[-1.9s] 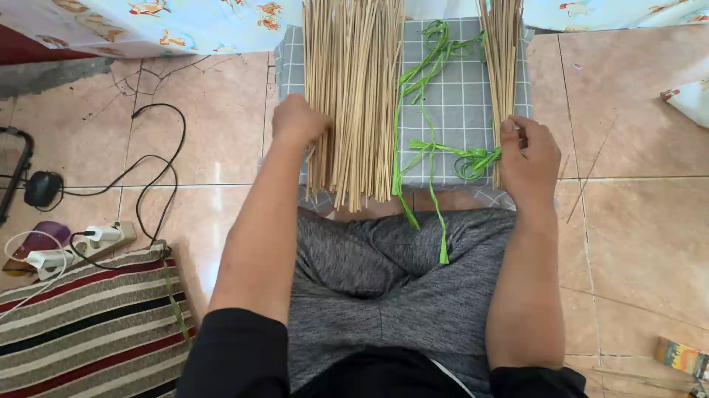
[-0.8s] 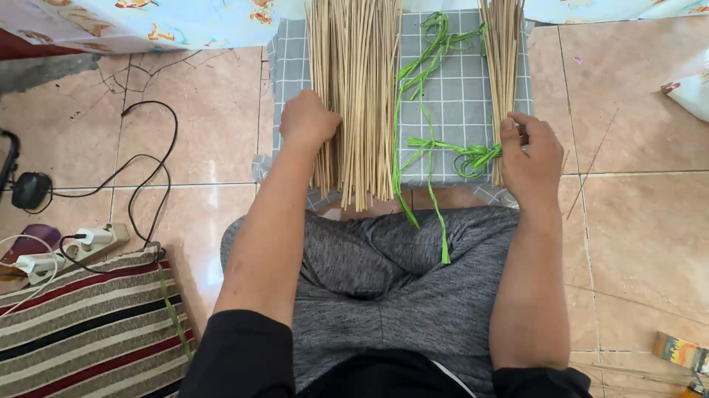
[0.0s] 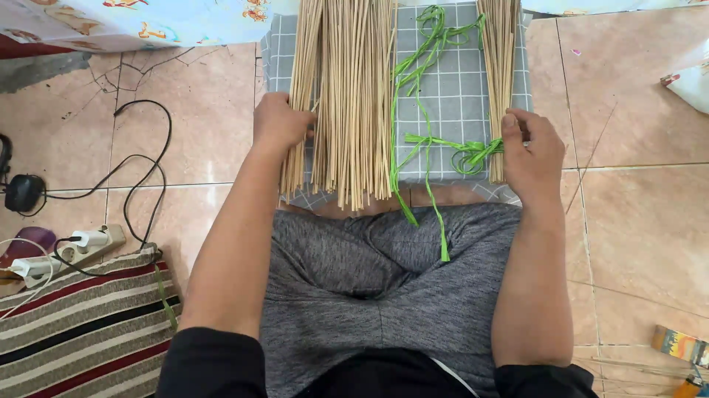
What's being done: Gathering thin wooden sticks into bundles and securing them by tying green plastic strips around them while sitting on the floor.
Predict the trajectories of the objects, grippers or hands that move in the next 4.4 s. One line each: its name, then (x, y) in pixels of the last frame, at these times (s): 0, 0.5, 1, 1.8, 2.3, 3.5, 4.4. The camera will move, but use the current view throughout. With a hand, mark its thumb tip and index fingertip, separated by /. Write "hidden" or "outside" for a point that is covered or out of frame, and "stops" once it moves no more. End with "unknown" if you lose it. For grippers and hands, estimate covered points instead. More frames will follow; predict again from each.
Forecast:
bundle of thin wooden sticks: (301, 83) (300, 84) (298, 91) (289, 90) (281, 94) (545, 27) (492, 31)
left hand: (307, 118)/(302, 117) (307, 117)/(302, 122) (307, 127)/(305, 131) (306, 118)/(304, 125) (298, 112)/(297, 121) (458, 170)/(452, 176) (457, 117)/(455, 102)
right hand: (507, 116)/(509, 115) (506, 118)/(508, 115) (505, 117)/(510, 115) (506, 121)/(509, 116) (504, 122)/(509, 117) (407, 117)/(412, 32) (410, 53)/(431, 23)

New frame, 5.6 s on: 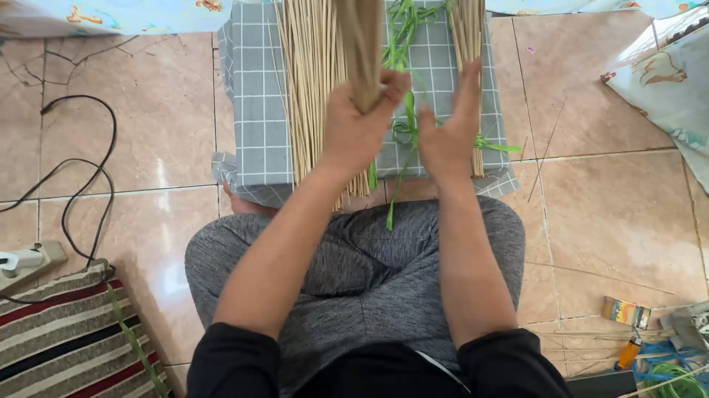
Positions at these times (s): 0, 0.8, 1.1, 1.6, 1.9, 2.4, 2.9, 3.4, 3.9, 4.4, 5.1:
bundle of thin wooden sticks: (361, 44) (521, 54) (561, 91) (519, 69) (545, 80) (546, 88) (545, 97) (542, 92) (541, 88) stops
handful of thin wooden sticks: hidden hidden hidden hidden hidden hidden (310, 93) (309, 96) (312, 90) (322, 90) (341, 93)
left hand: (405, 88)/(406, 91) (427, 140)/(406, 156) (434, 169)/(437, 139) (433, 193)/(441, 191) (431, 208)/(423, 192) (433, 202)/(433, 187) (319, 126)/(298, 126) (318, 125)/(306, 118) (323, 105)/(316, 104) (329, 107)/(329, 106) (348, 110)/(365, 116)
right hand: (425, 111)/(478, 63) (389, 110)/(399, 112) (450, 97)/(459, 108) (421, 139)/(437, 79) (452, 112)/(459, 93) (453, 121)/(457, 102) (467, 110)/(471, 93) (464, 109)/(463, 95) (461, 109)/(458, 98) stops

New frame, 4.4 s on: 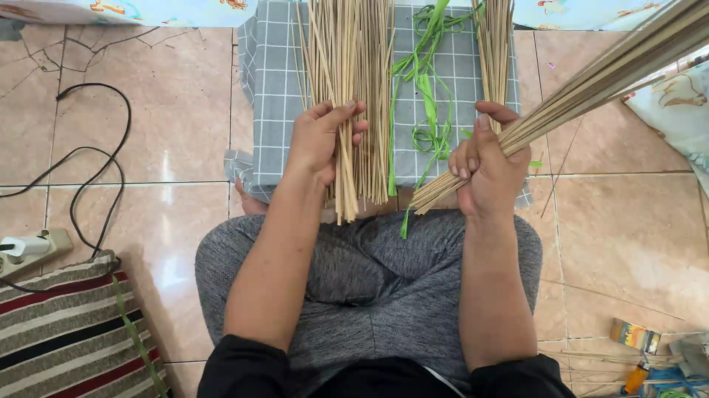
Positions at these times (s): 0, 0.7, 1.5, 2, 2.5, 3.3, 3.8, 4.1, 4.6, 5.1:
bundle of thin wooden sticks: (571, 102) (569, 102) (581, 80) (568, 71) (528, 70) (539, 55) (587, 76) (595, 89) (515, 58) (571, 90)
handful of thin wooden sticks: (343, 88) (364, 94) (404, 55) (451, 47) (436, 48) hidden hidden hidden hidden hidden
left hand: (348, 106)/(348, 105) (370, 111)/(386, 118) (431, 123)/(435, 143) (429, 114)/(441, 118) (431, 104)/(418, 68) (445, 127)/(445, 98) (469, 168)/(451, 124) (462, 170)/(450, 112) (440, 137)/(444, 132) (454, 150)/(445, 116)
right hand: (484, 118)/(483, 106) (486, 115)/(482, 102) (463, 110)/(453, 104) (455, 100)/(445, 94) (427, 123)/(439, 88) (459, 86)/(440, 81) (492, 100)/(506, 89) (472, 114)/(541, 51) (415, 116)/(487, 51) (455, 99)/(477, 72)

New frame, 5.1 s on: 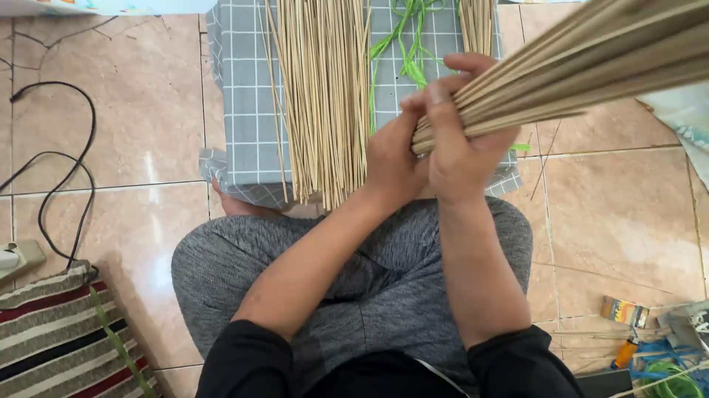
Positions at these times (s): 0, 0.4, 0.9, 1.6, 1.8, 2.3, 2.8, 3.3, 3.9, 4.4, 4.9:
bundle of thin wooden sticks: (554, 75) (528, 68) (513, 44) (508, 45) (538, 39) (537, 35) (436, 60) (263, 60) (295, 52) (187, 188) (225, 181)
green plastic strip: (406, 204) (406, 204) (406, 204) (406, 204) (406, 204) (406, 204) (406, 204) (406, 204) (406, 204) (406, 204) (419, 139)
left hand: (438, 142)/(427, 108) (429, 136)/(426, 110) (430, 140)/(430, 129) (432, 138)/(430, 135) (436, 134)/(433, 130) (439, 148)/(432, 143) (437, 153)/(418, 181) (374, 122)/(405, 107) (418, 144)/(394, 106) (316, 194)/(314, 195) (318, 132)/(306, 131)
right hand: (433, 90)/(455, 61) (415, 94)/(443, 58) (411, 89)/(425, 59) (413, 89)/(422, 64) (415, 95)/(427, 68) (419, 86)/(422, 77) (444, 110)/(502, 21) (373, 197)/(382, 167) (376, 178)/(385, 161) (359, 218)/(352, 182) (395, 156)/(395, 144)

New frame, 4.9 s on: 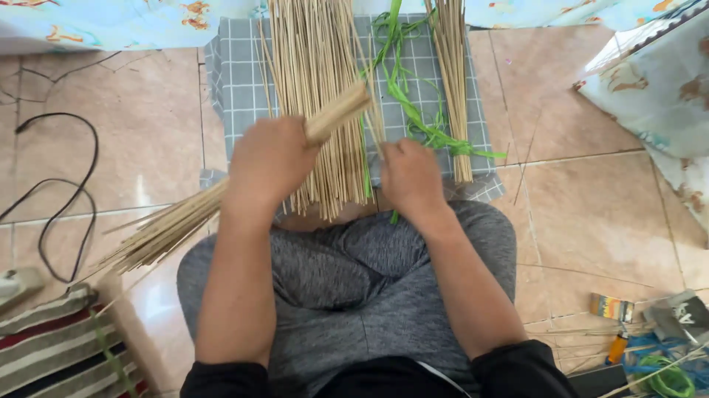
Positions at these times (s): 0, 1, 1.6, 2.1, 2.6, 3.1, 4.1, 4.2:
bundle of thin wooden sticks: (227, 190) (245, 192) (264, 198) (273, 196) (270, 194) (195, 176) (218, 228) (218, 218)
green plastic strip: (405, 144) (574, 77) (377, 185) (437, 134) (426, 149) (406, 210) (406, 228) (395, 207)
left hand: (312, 141)/(301, 141) (327, 158)/(312, 157) (360, 176)/(365, 127) (375, 188)/(389, 150) (376, 175)/(397, 141) (351, 176)/(350, 180) (361, 208)/(359, 217) (354, 191)/(352, 200)
right hand: (385, 163)/(385, 152) (592, 57)/(615, 57) (405, 157)/(400, 151) (406, 169)/(400, 188) (412, 181)/(403, 186) (465, 177)/(451, 172) (404, 203)/(388, 206) (381, 227)/(376, 236)

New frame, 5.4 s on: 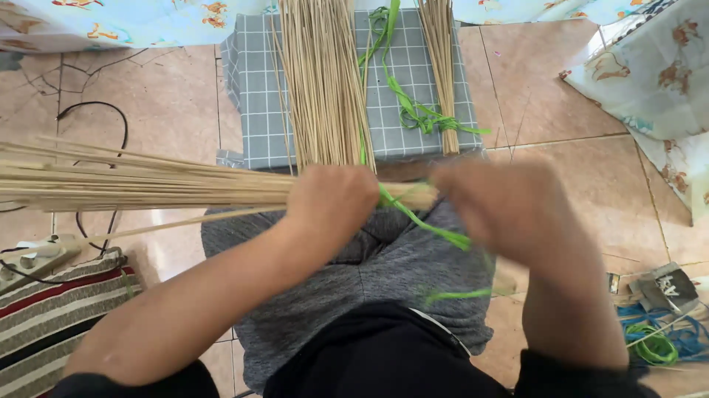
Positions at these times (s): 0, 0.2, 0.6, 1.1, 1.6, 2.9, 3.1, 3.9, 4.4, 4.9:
bundle of thin wooden sticks: (211, 186) (224, 213) (205, 188) (221, 235) (213, 196) (209, 227) (192, 227) (328, 260) (344, 234) (333, 199)
green plastic strip: (385, 197) (409, 219) (369, 172) (391, 198) (383, 189) (361, 191) (354, 181) (373, 173) (371, 147) (356, 117)
left hand: (356, 181)/(349, 189) (372, 195)/(370, 199) (332, 159)/(333, 168) (370, 201)/(359, 199) (354, 187)/(364, 163) (340, 197)/(324, 198) (324, 183)/(322, 185) (380, 168)/(378, 162) (358, 135)/(362, 132) (345, 104)/(347, 99)
right hand: (460, 178)/(444, 184) (407, 146)/(392, 147) (414, 255)/(397, 240) (403, 203)/(394, 198) (406, 199)/(407, 201) (368, 230)/(359, 223) (407, 253)/(395, 246) (393, 179)/(396, 191) (384, 136)/(380, 146) (390, 111)/(363, 97)

